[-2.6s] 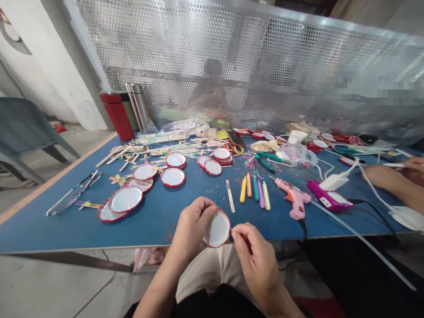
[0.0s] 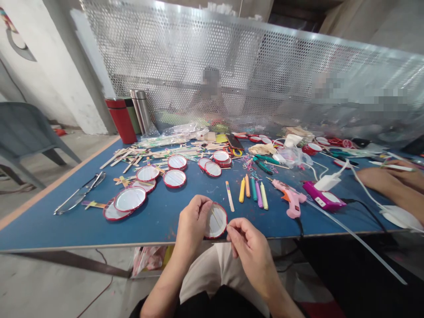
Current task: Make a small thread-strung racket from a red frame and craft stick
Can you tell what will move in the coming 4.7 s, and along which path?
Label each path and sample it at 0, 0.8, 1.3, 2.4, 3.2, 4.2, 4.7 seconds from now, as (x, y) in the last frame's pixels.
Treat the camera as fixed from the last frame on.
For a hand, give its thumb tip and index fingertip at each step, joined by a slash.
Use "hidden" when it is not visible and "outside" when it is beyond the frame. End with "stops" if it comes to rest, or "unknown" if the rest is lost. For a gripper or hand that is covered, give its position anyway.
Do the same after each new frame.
round red frame strung with white thread: (214, 221) (214, 222) (216, 223) (213, 210) (212, 209) (217, 216) (221, 222)
left hand: (209, 201)/(212, 207) (211, 203)/(213, 208) (211, 203)/(213, 202) (214, 204)/(214, 204) (208, 201)/(208, 205) (216, 208)/(217, 208) (221, 216)/(223, 216)
right hand: (229, 225)/(227, 235) (238, 225)/(233, 228) (226, 213)/(223, 215) (228, 222)/(222, 222) (222, 224)/(218, 231) (219, 228)/(223, 198) (218, 237)/(226, 205)

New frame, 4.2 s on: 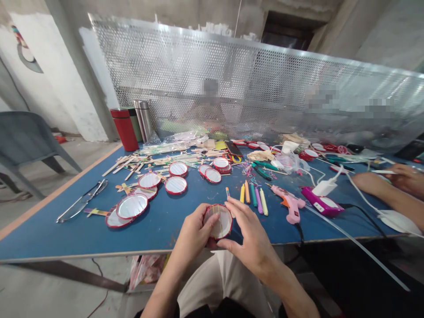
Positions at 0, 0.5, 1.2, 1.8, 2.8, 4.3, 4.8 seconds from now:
round red frame strung with white thread: (218, 222) (222, 228) (250, 216) (244, 205) (238, 217) (236, 209) (235, 209)
left hand: (218, 214)/(218, 214) (222, 222)/(224, 223) (218, 220)/(225, 220) (226, 228)/(232, 226) (224, 223)/(231, 216) (224, 219)/(229, 211) (222, 219)/(227, 208)
right hand: (221, 235)/(224, 204) (220, 244)/(227, 211) (247, 227)/(252, 203) (241, 214)/(245, 195) (242, 231)/(235, 202) (238, 221)/(239, 202) (237, 219)/(237, 201)

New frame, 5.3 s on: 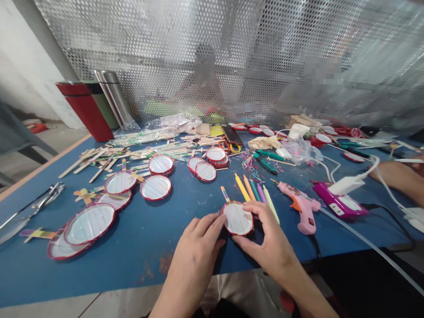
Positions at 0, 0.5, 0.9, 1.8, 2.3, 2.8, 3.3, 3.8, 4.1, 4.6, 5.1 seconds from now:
left hand: (218, 235)/(228, 216) (220, 239)/(230, 220) (221, 237)/(228, 219) (221, 236)/(229, 222) (222, 237)/(230, 224) (208, 231)/(217, 213) (213, 235)/(212, 210) (213, 236)/(211, 211) (213, 233)/(213, 211) (207, 227)/(210, 211) (206, 226)/(209, 211)
right hand: (238, 230)/(243, 210) (245, 234)/(247, 211) (242, 230)/(245, 207) (241, 231)/(242, 208) (241, 231)/(241, 206) (218, 252)/(228, 207) (216, 251)/(222, 209) (215, 252)/(222, 210) (214, 253)/(221, 211) (214, 249)/(222, 211) (207, 239)/(221, 207)

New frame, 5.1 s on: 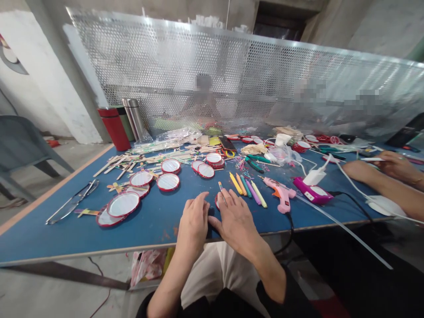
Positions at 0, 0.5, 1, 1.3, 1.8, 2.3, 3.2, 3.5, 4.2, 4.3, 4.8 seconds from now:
left hand: (206, 204)/(209, 195) (219, 211)/(214, 196) (227, 218)/(219, 199) (226, 217)/(220, 200) (226, 217)/(220, 200) (222, 214)/(217, 196) (225, 216)/(219, 193) (220, 212)/(220, 194) stops
right hand: (208, 216)/(218, 194) (217, 215)/(217, 195) (218, 214)/(218, 195) (218, 214)/(218, 194) (218, 214)/(218, 194) (226, 212)/(224, 187) (228, 210)/(230, 195) stops

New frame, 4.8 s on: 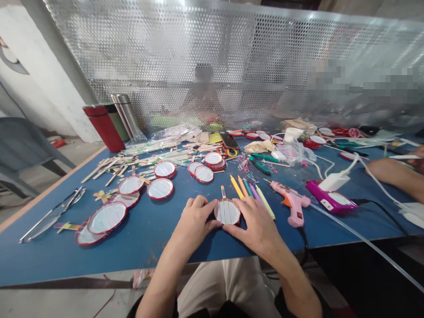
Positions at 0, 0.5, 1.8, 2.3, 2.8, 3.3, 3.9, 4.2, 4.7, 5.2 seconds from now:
right hand: (225, 223)/(231, 204) (239, 212)/(233, 200) (239, 225)/(234, 225) (237, 223)/(235, 225) (235, 226)/(236, 228) (233, 224)/(236, 214) (233, 219)/(230, 202) stops

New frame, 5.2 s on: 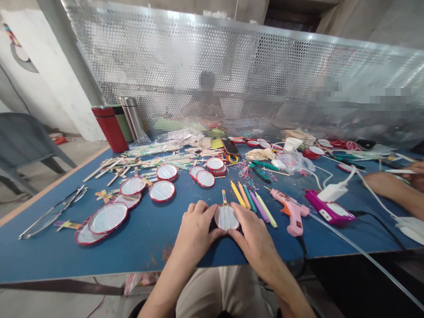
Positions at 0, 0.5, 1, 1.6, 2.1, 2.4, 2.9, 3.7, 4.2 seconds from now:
left hand: (221, 229)/(217, 207) (221, 229)/(220, 209) (220, 228)/(218, 208) (220, 226)/(217, 207) (219, 226)/(218, 207) (219, 226)/(218, 207) (219, 226)/(217, 210) (218, 225)/(215, 200) (201, 208)/(204, 213)
right hand: (235, 226)/(230, 205) (234, 226)/(230, 206) (234, 226)/(230, 205) (232, 226)/(230, 204) (232, 225)/(230, 204) (232, 225)/(230, 204) (232, 226)/(230, 203) (231, 226)/(230, 204) (232, 192)/(228, 189)

